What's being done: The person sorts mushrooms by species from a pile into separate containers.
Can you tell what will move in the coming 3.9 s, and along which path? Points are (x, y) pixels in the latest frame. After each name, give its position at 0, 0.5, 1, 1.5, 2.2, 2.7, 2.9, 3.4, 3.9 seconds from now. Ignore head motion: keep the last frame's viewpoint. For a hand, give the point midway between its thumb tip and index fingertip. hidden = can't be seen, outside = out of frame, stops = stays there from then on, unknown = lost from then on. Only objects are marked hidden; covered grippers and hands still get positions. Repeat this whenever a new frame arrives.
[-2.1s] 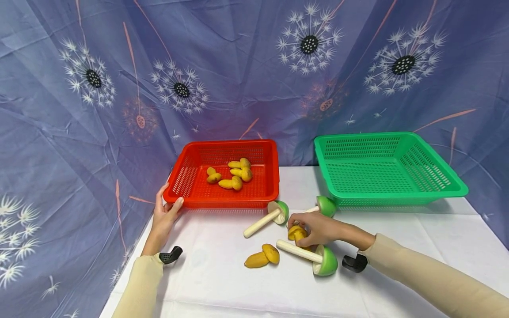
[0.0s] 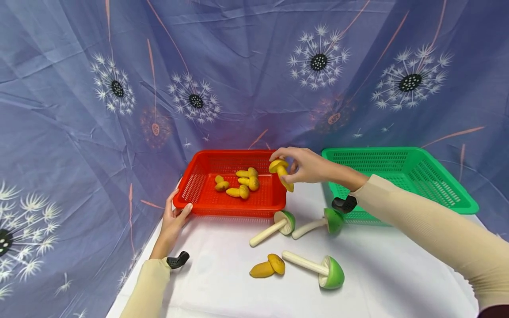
yellow toy mushroom: (282, 172) (263, 162) (249, 160) (245, 162) (234, 180) stops
right hand: (282, 171) (262, 160) (248, 158) (244, 159) (242, 157) (245, 160) (244, 164) (247, 184) (257, 217)

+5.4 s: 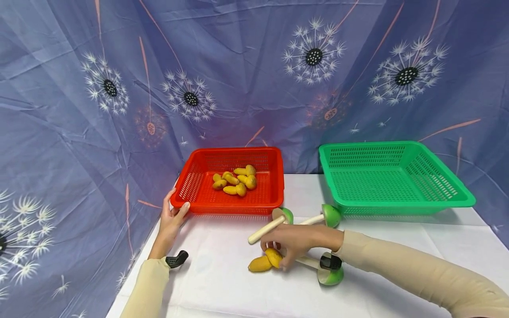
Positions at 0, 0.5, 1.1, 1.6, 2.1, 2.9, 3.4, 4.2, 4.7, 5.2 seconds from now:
yellow toy mushroom: (266, 261) (263, 241) (255, 202) (246, 173) (240, 162) (238, 162) (238, 164) (241, 176) stops
right hand: (278, 261) (275, 241) (267, 202) (258, 173) (250, 163) (247, 164) (246, 165) (247, 160) (260, 155) (291, 155)

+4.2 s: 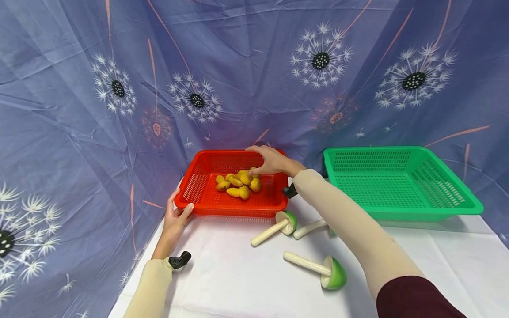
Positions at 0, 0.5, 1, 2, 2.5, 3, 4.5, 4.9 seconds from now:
left hand: (189, 198) (190, 198) (187, 198) (189, 201) (190, 201) (190, 201) (222, 183) (287, 196)
right hand: (252, 162) (265, 158) (296, 158) (381, 159) (459, 174) (477, 197) (473, 200) (473, 199)

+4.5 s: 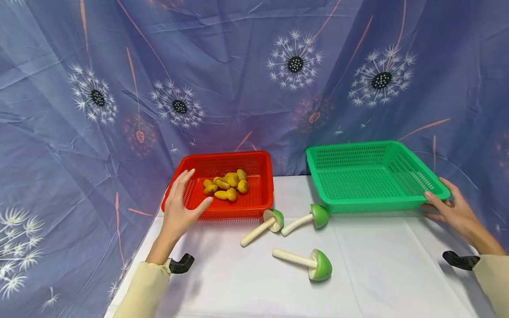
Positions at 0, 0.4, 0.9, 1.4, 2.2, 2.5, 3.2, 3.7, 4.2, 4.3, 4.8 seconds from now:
green-capped mushroom with curved stem: (310, 218) (310, 218) (310, 218) (310, 218) (311, 216) (311, 215) (302, 187) (330, 165) (355, 166) (356, 171) (353, 176)
left hand: (206, 185) (270, 193) (309, 214) (326, 211) (327, 215) (326, 215) (320, 188) (348, 161) (373, 161) (374, 166) (371, 173)

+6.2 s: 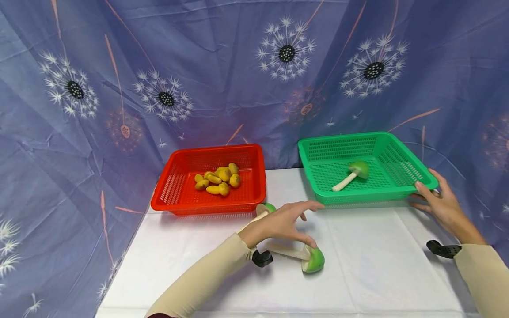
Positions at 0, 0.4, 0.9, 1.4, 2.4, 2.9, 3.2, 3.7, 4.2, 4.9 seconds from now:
large green-capped mushroom: (302, 255) (302, 255) (303, 256) (306, 254) (341, 156) (351, 154) (350, 164) (347, 168) (354, 185) (354, 185)
left hand: (326, 227) (316, 254) (317, 261) (319, 257) (355, 153) (365, 149) (365, 159) (359, 163) (356, 156) (339, 168)

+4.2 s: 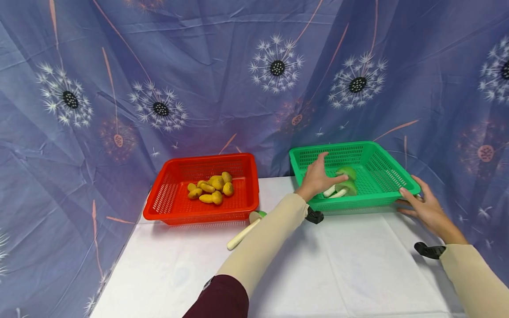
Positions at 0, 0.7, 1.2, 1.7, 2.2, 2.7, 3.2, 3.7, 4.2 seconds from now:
green-capped mushroom with straight stem: (251, 228) (251, 228) (251, 228) (251, 228) (255, 228) (258, 229) (281, 213) (286, 179) (308, 163)
left hand: (343, 163) (328, 174) (299, 208) (285, 225) (276, 227) (276, 230) (298, 211) (300, 171) (323, 154)

